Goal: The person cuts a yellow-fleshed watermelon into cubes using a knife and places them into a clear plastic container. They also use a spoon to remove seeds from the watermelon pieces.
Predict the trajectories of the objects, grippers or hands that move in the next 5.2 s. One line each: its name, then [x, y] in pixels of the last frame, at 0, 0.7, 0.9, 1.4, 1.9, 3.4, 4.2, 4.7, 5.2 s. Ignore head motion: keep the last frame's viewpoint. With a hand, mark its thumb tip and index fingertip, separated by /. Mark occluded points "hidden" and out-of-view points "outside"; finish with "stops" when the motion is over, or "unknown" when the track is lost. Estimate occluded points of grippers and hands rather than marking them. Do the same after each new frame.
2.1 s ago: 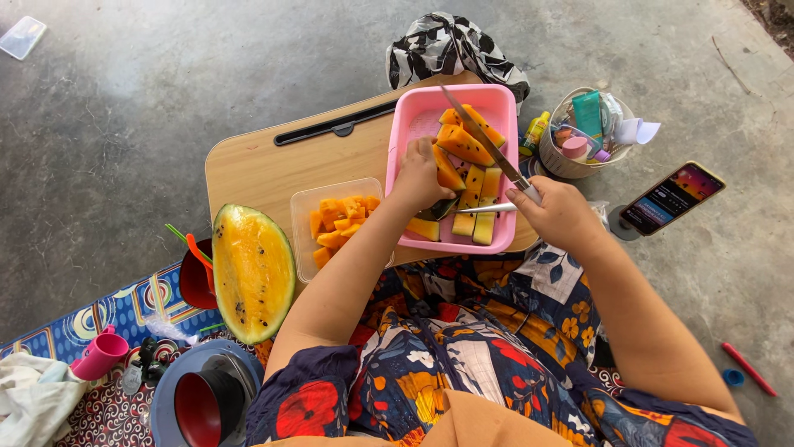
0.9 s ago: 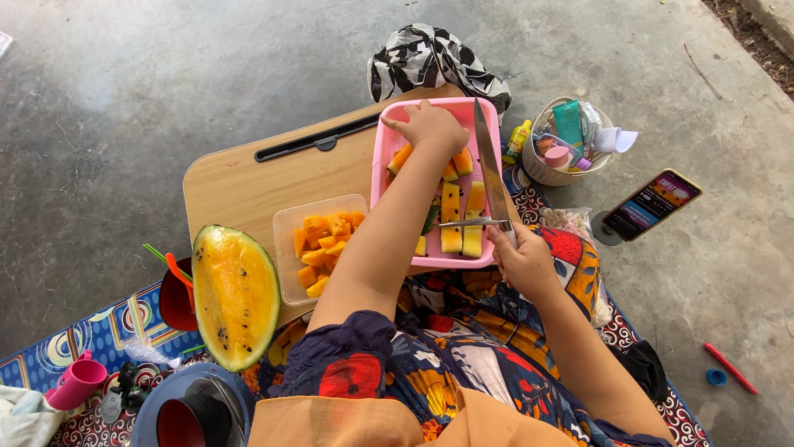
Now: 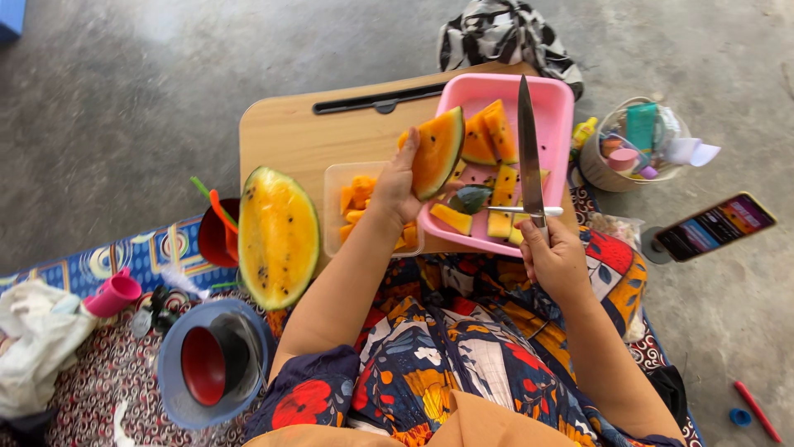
kitchen knife: [531, 168] [396, 222] [350, 240] [353, 240] [351, 235] [341, 241] [336, 228] [349, 257] [334, 244]
yellow watermelon wedge: [435, 151] [327, 225] [328, 228] [331, 232] [342, 240] [343, 238] [349, 232] [346, 230] [359, 231]
left hand: [413, 133]/[435, 134] [321, 239]/[305, 221] [323, 244]/[307, 224] [326, 245]/[311, 230] [337, 255]/[323, 238] [338, 254]/[315, 248] [336, 257]/[321, 243] [337, 254]/[320, 248] [347, 258]/[331, 249]
right hand: [527, 224]/[517, 228] [420, 279]/[406, 250] [419, 292]/[396, 263] [420, 298]/[398, 265] [408, 282]/[388, 249] [382, 279]/[363, 248] [380, 271]/[363, 239] [382, 292]/[356, 256] [384, 293]/[362, 254]

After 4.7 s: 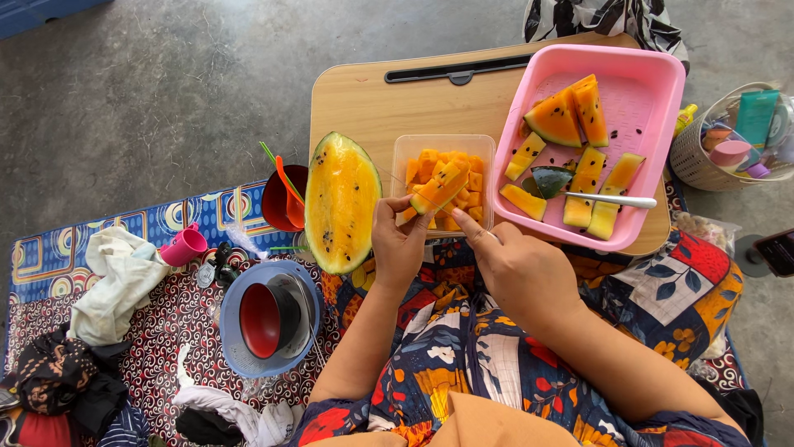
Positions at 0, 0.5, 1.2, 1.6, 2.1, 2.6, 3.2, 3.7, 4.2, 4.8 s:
kitchen knife: [449, 212] [431, 199] [426, 205] [418, 198] [429, 184] [494, 187] [494, 208] [480, 201] [478, 183] [482, 211]
left hand: [430, 211]/[412, 203] [438, 216]/[423, 205] [437, 212]/[417, 204] [435, 211]/[414, 205] [437, 213]/[418, 205] [419, 222]/[415, 196] [451, 189]/[445, 173] [452, 190]/[444, 176] [437, 170]/[426, 159] [437, 197]/[429, 183]
right hand: [479, 251]/[457, 211] [476, 255]/[459, 212] [481, 251]/[457, 218] [468, 235]/[449, 207] [480, 238]/[469, 198] [527, 237]/[521, 204] [534, 254]/[528, 221] [516, 246]/[512, 215] [511, 234]/[508, 201] [522, 257]/[518, 224]

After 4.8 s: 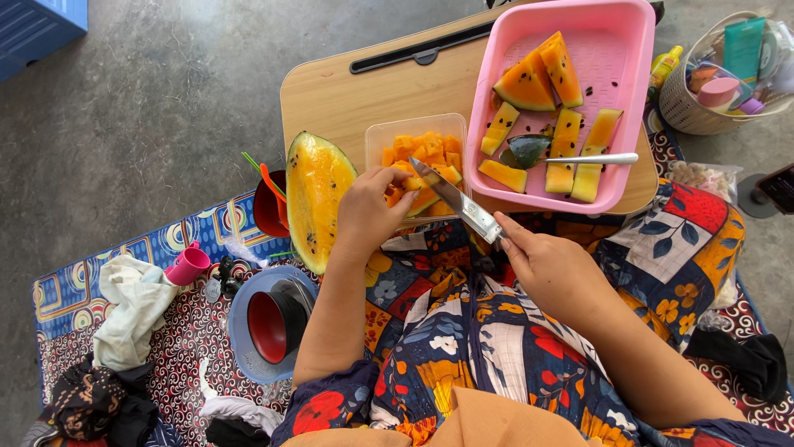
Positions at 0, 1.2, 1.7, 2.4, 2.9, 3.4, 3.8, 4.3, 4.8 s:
kitchen knife: [462, 204] [434, 179] [455, 214] [444, 214] [514, 177] [563, 193] [588, 187] [562, 195] [562, 194]
small yellow watermelon chunk: hidden hidden hidden hidden [440, 145] [492, 136] [499, 139] [487, 138] [469, 137]
left hand: [415, 194]/[406, 180] [402, 183]/[386, 161] [407, 205]/[398, 189] [399, 191]/[388, 177] [442, 158]/[440, 132] [494, 148]/[497, 119] [498, 150]/[503, 124] [488, 152]/[488, 126] [474, 149]/[465, 127]
right hand: [507, 247]/[500, 213] [472, 221]/[468, 189] [505, 252]/[497, 218] [480, 233]/[467, 211] [572, 244]/[561, 213] [616, 261]/[607, 232] [626, 255]/[624, 227] [605, 253]/[605, 222] [599, 251]/[596, 219]

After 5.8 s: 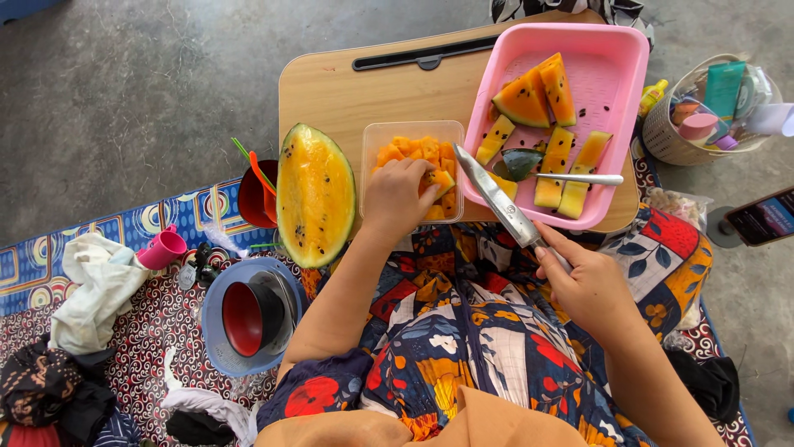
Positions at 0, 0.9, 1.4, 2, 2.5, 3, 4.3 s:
kitchen knife: [502, 205] [464, 215] [534, 180] [589, 210] [589, 213] [585, 207] [595, 206]
small yellow watermelon chunk: [439, 181] [433, 181] [462, 151] [509, 148] [510, 149] stops
left hand: [440, 186]/[428, 169] [427, 189]/[423, 176] [470, 159]/[469, 138] [515, 159]/[511, 138] [515, 160]/[511, 139] [506, 154]/[514, 132] [515, 160]/[519, 140]
right hand: [540, 255]/[536, 222] [495, 245]/[492, 216] [573, 242]/[574, 211] [622, 270]/[623, 240] [624, 271]/[623, 243] [635, 275]/[632, 248] [638, 279]/[639, 250]

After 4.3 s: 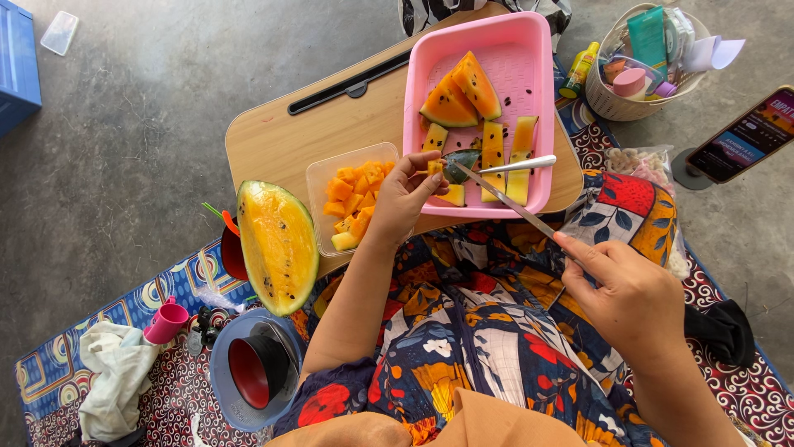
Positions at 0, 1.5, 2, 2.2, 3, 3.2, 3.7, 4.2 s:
kitchen knife: [511, 205] [506, 211] [515, 202] [514, 207] [509, 207] [526, 200] [509, 205] [512, 206]

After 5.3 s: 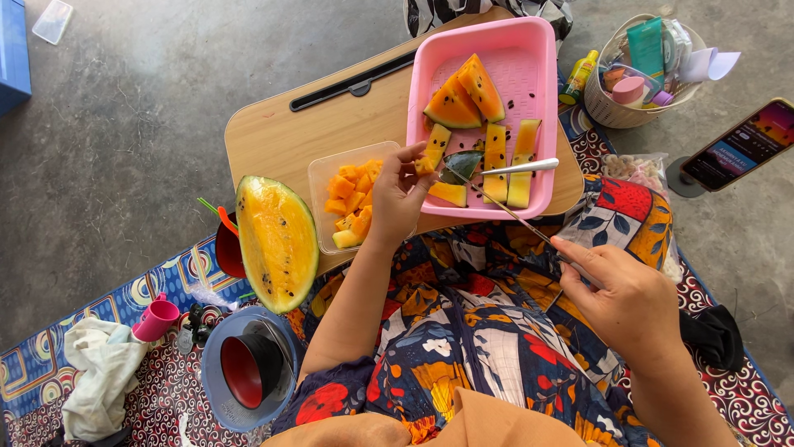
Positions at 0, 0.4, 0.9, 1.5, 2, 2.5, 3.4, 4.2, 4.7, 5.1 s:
kitchen knife: [511, 214] [503, 216] [507, 216] [507, 218] [524, 205] [523, 218] [520, 217] [507, 206] [499, 201] [496, 198]
left hand: [435, 176]/[425, 148] [429, 181]/[428, 162] [440, 178]/[437, 163] [438, 182]/[441, 164] [440, 181]/[440, 162] [443, 180]/[435, 166] [443, 178]/[429, 159] [439, 173]/[435, 155] [436, 170]/[430, 152] [437, 167]/[429, 149]
right hand: [563, 269]/[558, 241] [564, 273]/[554, 245] [569, 273]/[558, 247] [568, 274]/[555, 247] [579, 263]/[569, 239] [569, 271]/[564, 241] [565, 272]/[560, 241] [568, 268]/[555, 242] [552, 256]/[541, 233] [550, 258]/[541, 232]

